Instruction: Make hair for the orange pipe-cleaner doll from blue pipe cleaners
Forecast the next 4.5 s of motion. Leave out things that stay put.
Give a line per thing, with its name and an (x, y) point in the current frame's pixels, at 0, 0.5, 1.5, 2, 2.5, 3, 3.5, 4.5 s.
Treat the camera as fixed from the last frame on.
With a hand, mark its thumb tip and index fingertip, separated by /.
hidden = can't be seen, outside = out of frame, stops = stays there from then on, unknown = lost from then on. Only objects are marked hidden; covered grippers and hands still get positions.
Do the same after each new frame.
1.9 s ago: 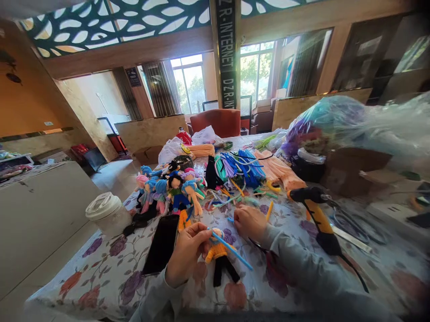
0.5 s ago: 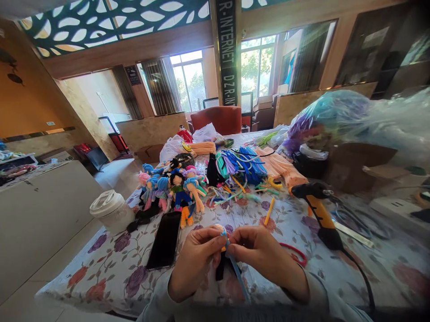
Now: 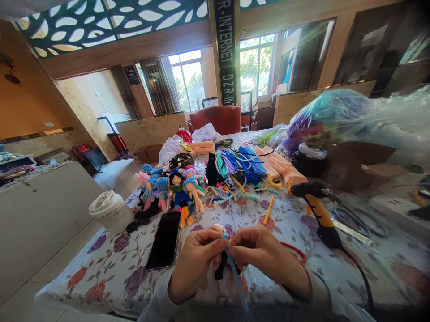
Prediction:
light blue pipe cleaner, folded into short lengths: (232, 265) (230, 269) (241, 265) (251, 268) (261, 275) (263, 272) (266, 265) (220, 195)
red-handled scissors: (290, 251) (290, 251) (290, 251) (290, 251) (290, 251) hidden hidden (250, 211)
left hand: (228, 240)/(227, 245) (226, 232)/(226, 237) (221, 228)/(221, 230) (229, 248)/(230, 229) (231, 252)/(235, 247) (234, 262)/(238, 239) (242, 265)/(246, 268) (217, 210)/(215, 214)
right hand: (228, 252)/(229, 258) (227, 250)/(226, 260) (230, 251)/(234, 261) (241, 263)/(245, 268) (250, 268)/(254, 271) (252, 271)/(257, 275) (247, 269)/(253, 269) (254, 222)/(251, 218)

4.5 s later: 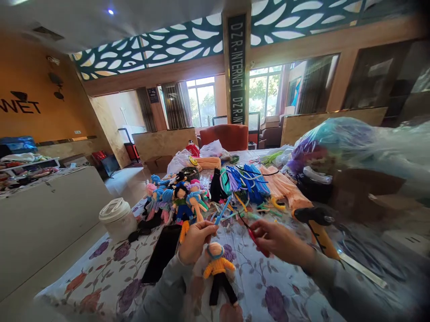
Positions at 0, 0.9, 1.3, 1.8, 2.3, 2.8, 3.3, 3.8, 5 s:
light blue pipe cleaner, folded into short lengths: (222, 212) (235, 219) (237, 221) (236, 219) (237, 220) (236, 223) (237, 230) (225, 223) (238, 232)
red-handled scissors: (251, 233) (245, 236) (244, 237) (245, 237) (246, 238) (247, 240) (249, 243) (250, 226) (255, 223)
left hand: (218, 227)/(216, 232) (225, 230)/(221, 233) (227, 232)/(224, 236) (228, 232)/(224, 236) (227, 232)/(224, 236) (228, 234)/(226, 238) (231, 238)/(227, 242) (228, 227)/(222, 231) (238, 238)/(236, 241)
right hand: (255, 244)/(252, 239) (236, 243)/(242, 244) (235, 242)/(243, 244) (236, 238)/(243, 242) (235, 239)/(243, 243) (236, 240)/(245, 245) (238, 246)/(249, 252) (247, 227)/(245, 223) (244, 226)/(246, 220)

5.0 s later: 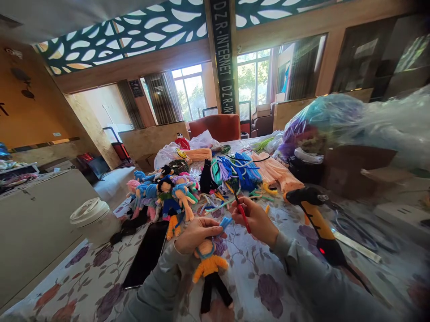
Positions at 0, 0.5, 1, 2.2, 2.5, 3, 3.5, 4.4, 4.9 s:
light blue pipe cleaner, folded into short lengths: (225, 223) (224, 225) (215, 213) (224, 223) (224, 224) (216, 212) (217, 218) stops
red-handled scissors: (241, 211) (241, 212) (240, 215) (240, 217) (240, 217) (240, 219) (239, 226) stops
left hand: (225, 229)/(224, 232) (225, 231)/(222, 235) (215, 219)/(213, 222) (223, 231)/(221, 236) (223, 232)/(221, 236) (215, 220)/(212, 225) (219, 223)/(214, 230) stops
right hand: (231, 216)/(233, 209) (229, 216)/(234, 210) (230, 213)/(237, 221) (230, 224)/(232, 213) (229, 223)/(232, 213) (229, 219)/(236, 228) (227, 228)/(236, 233) (225, 229)/(234, 232) (225, 231)/(233, 231)

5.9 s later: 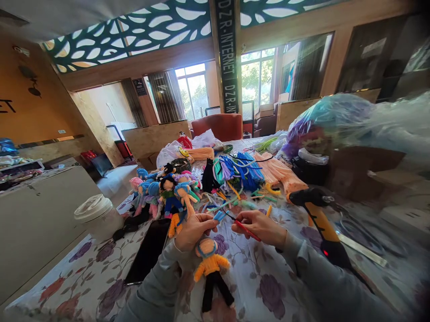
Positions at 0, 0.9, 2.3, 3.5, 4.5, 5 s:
light blue pipe cleaner, folded into short lengths: (219, 216) (217, 216) (209, 206) (228, 221) (241, 207) (241, 208)
red-handled scissors: (239, 224) (236, 223) (244, 214) (244, 231) (248, 226) (248, 226)
left hand: (221, 221)/(216, 227) (220, 219)/(216, 228) (212, 210)/(210, 216) (223, 217)/(224, 220) (225, 198)/(225, 197) (219, 203)/(219, 198)
right hand: (229, 229)/(237, 230) (228, 228)/(239, 235) (236, 210)/(242, 215) (233, 216)/(234, 220) (251, 206)/(245, 208) (250, 207)/(245, 208)

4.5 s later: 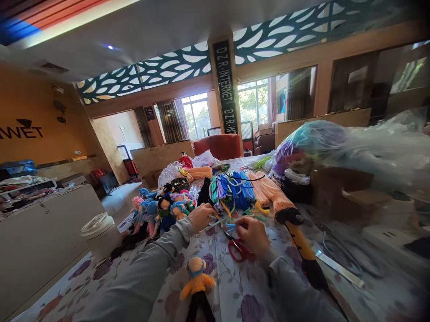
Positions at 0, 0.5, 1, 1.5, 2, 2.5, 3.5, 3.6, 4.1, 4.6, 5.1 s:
light blue pipe cleaner, folded into short lengths: (230, 226) (231, 227) (230, 227) (230, 226) (230, 226) (229, 225) (220, 228) (218, 232) (216, 234) (216, 234) hidden
left hand: (217, 217)/(218, 216) (212, 222)/(213, 216) (215, 220)/(213, 215) (217, 241)/(215, 239) (216, 226)/(214, 224) (222, 216)/(222, 216) (219, 231)/(218, 232) (217, 234)/(216, 234) (211, 228)/(209, 229) (218, 231)/(216, 229) (222, 225)/(220, 222)

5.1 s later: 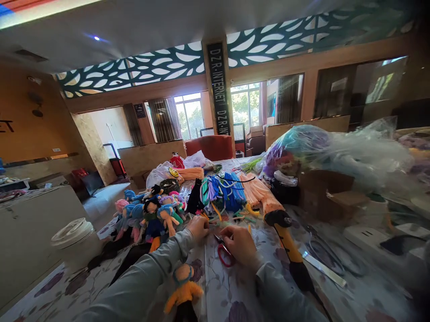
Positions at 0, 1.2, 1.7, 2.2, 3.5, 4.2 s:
long light blue pipe cleaner: hidden hidden hidden hidden (233, 184) (211, 205)
left hand: (212, 230)/(210, 226) (237, 191)/(235, 187) (234, 193)/(231, 190) (234, 192)/(231, 188) (240, 190)/(238, 189) (211, 212)/(207, 215)
right hand: (226, 237)/(220, 237) (220, 237)/(220, 236) (216, 237)/(218, 232) (238, 220)/(236, 216) (216, 238)/(217, 233) (227, 237)/(220, 235)

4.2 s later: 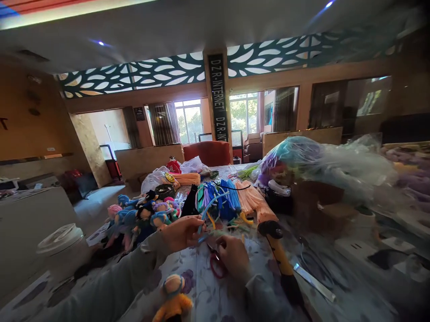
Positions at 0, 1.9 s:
long light blue pipe cleaner: (205, 215) outside
left hand: (205, 222)/(201, 225) (150, 308)/(151, 305)
right hand: (221, 247)/(214, 245) (208, 261)/(212, 267)

